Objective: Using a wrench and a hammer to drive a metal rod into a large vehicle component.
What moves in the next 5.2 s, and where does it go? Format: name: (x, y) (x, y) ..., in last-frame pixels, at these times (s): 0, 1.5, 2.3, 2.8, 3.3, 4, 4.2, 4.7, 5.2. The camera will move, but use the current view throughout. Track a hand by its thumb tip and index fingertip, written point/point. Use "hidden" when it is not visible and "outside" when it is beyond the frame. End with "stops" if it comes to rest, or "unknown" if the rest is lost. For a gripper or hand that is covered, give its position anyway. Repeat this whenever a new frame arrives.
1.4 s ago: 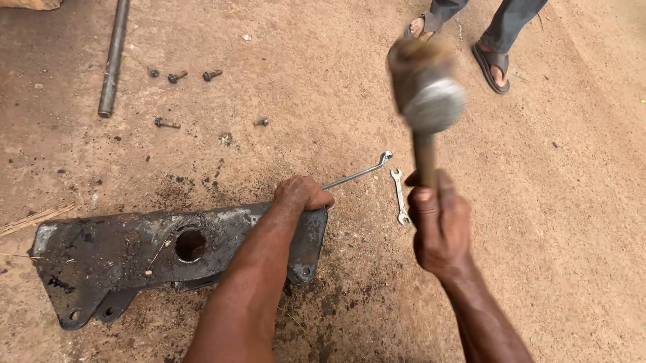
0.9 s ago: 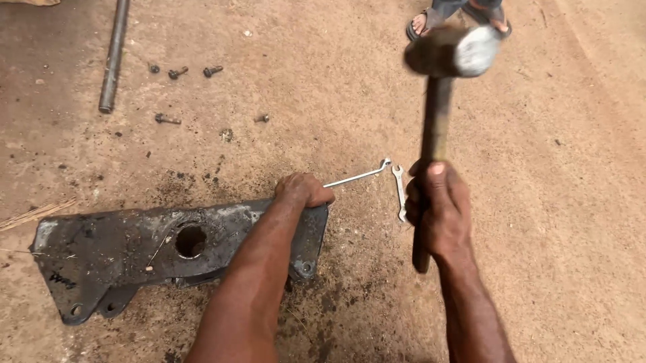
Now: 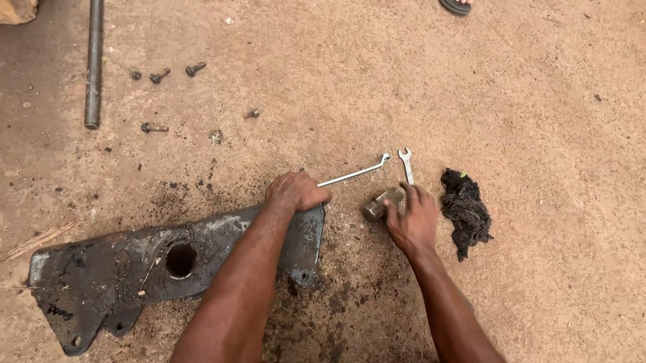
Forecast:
short sledgehammer with wooden handle: (392, 205) (402, 218) (400, 221) (396, 218) (440, 138) (407, 236) (388, 219) stops
long offset ring wrench: (352, 174) (360, 155) (358, 159) (357, 158) (364, 168) (364, 171) (359, 173) (347, 167) (359, 159)
left hand: (324, 200)/(309, 206) (331, 192)/(314, 190) (332, 199)/(320, 192) (333, 196)/(320, 190) (331, 198)/(319, 194) (329, 200)/(320, 202) (327, 201)/(314, 202) (322, 199)/(311, 201) (331, 195)/(315, 194)
right hand: (384, 199)/(404, 182) (401, 232)/(421, 221) (420, 220)/(403, 225) (412, 213)/(412, 237) (449, 172)/(426, 187) (417, 225)/(428, 222) (380, 176)/(387, 160) (351, 163)/(351, 168) (379, 171)/(381, 150)

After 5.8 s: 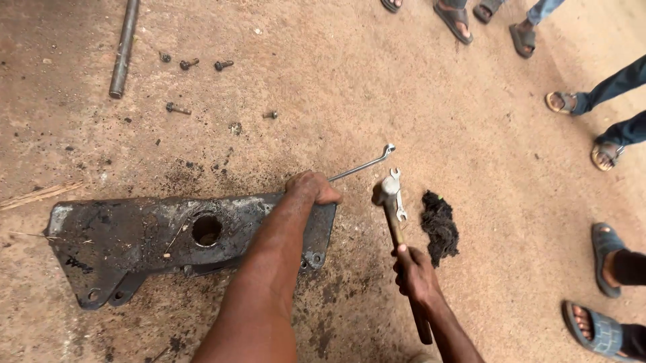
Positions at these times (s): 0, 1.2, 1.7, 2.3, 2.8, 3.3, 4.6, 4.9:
short sledgehammer with wooden handle: (399, 242) (385, 224) (421, 186) (399, 235) (413, 247) stops
long offset ring wrench: (360, 167) (354, 174) (353, 182) (354, 185) (337, 189) (341, 168) (357, 178) (354, 178)
left hand: (339, 203)/(321, 188) (328, 200)/(314, 200) (327, 203)/(311, 203) (329, 206)/(314, 209) (316, 205)/(306, 207) (323, 199)/(312, 199) (329, 206)/(315, 202) (326, 203)/(312, 196)
right hand: (399, 253)/(394, 264) (383, 225)/(376, 242) (413, 207)/(398, 221) (404, 245)/(404, 255) (333, 192)/(332, 189) (332, 173)/(341, 177) (350, 266)/(358, 256) (339, 235)/(347, 223)

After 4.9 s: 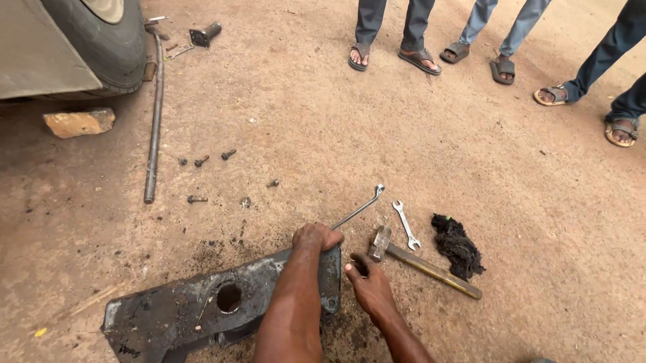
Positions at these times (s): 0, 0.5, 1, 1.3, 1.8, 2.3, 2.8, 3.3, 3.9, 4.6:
short sledgehammer with wooden handle: (418, 263) (418, 263) (418, 263) (418, 263) (418, 263) (412, 254) (397, 263) (393, 247) (383, 237) (399, 235)
right hand: (349, 266)/(357, 254) (350, 268)/(355, 263) (387, 293)/(389, 287) (384, 287)/(389, 283) (367, 269)/(370, 266) (394, 274)/(411, 253) (394, 278)/(407, 271) (401, 272)/(393, 287) (391, 242)/(396, 266) (398, 244)/(393, 266)

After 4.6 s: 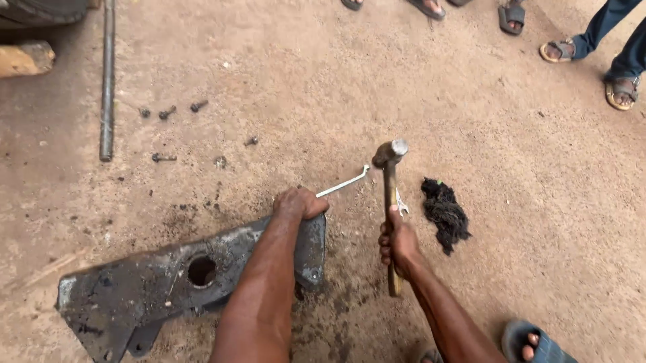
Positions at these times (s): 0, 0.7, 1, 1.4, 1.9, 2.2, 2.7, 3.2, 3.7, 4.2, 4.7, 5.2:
short sledgehammer with wooden handle: (391, 202) (390, 259) (390, 259) (390, 259) (390, 259) (390, 259) (390, 259) (390, 259) (392, 234) (401, 152) (388, 228) (373, 214)
long offset ring wrench: (342, 185) (345, 185) (345, 185) (345, 185) (343, 182) (336, 182) (332, 173) (337, 177) (344, 168) (340, 171) (344, 170) (336, 175)
left hand: (319, 208)/(309, 208) (272, 135)/(268, 141) (245, 143)/(247, 156) (248, 139)/(249, 150) (325, 189)/(297, 199) (332, 198)/(300, 202) (331, 206)/(300, 210) (335, 204)/(300, 203) (333, 203)/(311, 203) (331, 208)/(309, 201) (328, 211)/(309, 200) (327, 210)/(306, 209)
right hand: (390, 210)/(383, 233) (363, 165)/(349, 180) (346, 165)/(338, 178) (349, 171)/(340, 185) (345, 185)/(350, 172) (335, 189)/(334, 188) (328, 177)/(333, 183) (338, 181)/(335, 176) (397, 251)/(408, 250) (410, 183)/(389, 195) (389, 225)/(386, 245) (375, 217)/(372, 238)

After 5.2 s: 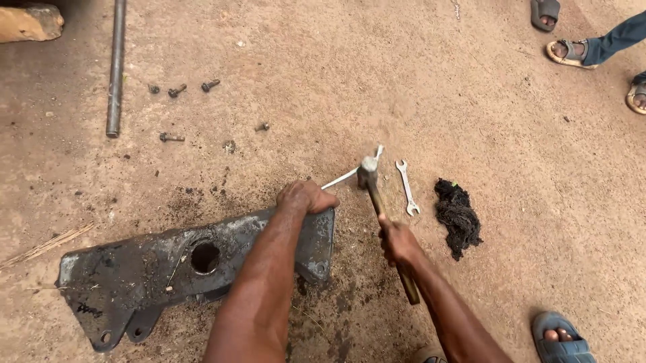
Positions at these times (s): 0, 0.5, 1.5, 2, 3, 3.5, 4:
short sledgehammer with wooden handle: (383, 217) (391, 232) (379, 225) (379, 225) (383, 236) (389, 209) (385, 225)
left hand: (334, 209)/(313, 205) (330, 207)/(312, 207) (325, 202)/(307, 199) (325, 201)/(309, 202) (335, 207)/(313, 204) (339, 197)/(316, 189) (335, 199)/(314, 194)
right hand: (383, 219)/(378, 239) (398, 240)/(408, 251) (367, 157)/(359, 162) (359, 150)/(357, 154) (387, 263)/(403, 258) (412, 213)/(402, 233) (396, 211)/(395, 235)

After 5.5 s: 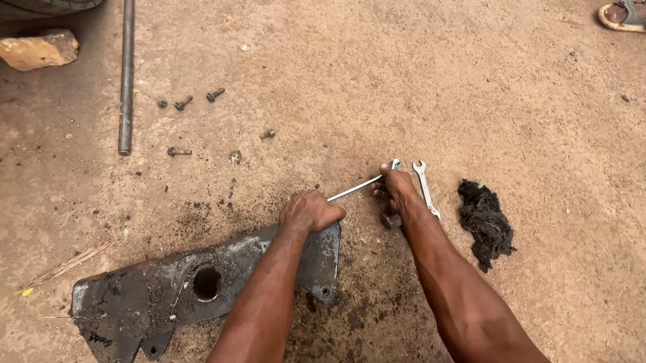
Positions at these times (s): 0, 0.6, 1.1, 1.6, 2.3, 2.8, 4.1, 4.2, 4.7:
long offset ring wrench: (359, 187) (350, 178) (357, 176) (342, 172) (352, 169) (349, 172) (350, 181) (375, 161) (348, 189)
left hand: (336, 216)/(321, 221) (336, 215)/(322, 218) (338, 210)/(325, 212) (348, 208)/(329, 206) (353, 207)/(331, 208) (358, 216)/(333, 208) (346, 209)/(313, 200) (335, 194)/(293, 165) (341, 221)/(309, 227)
right hand: (384, 168)/(377, 174) (370, 153)/(366, 158) (374, 156)/(369, 163) (352, 154)/(352, 158) (357, 148)/(362, 155) (359, 154)/(370, 156) (316, 126)/(340, 143) (239, 149)/(251, 156) (327, 102)/(325, 84)

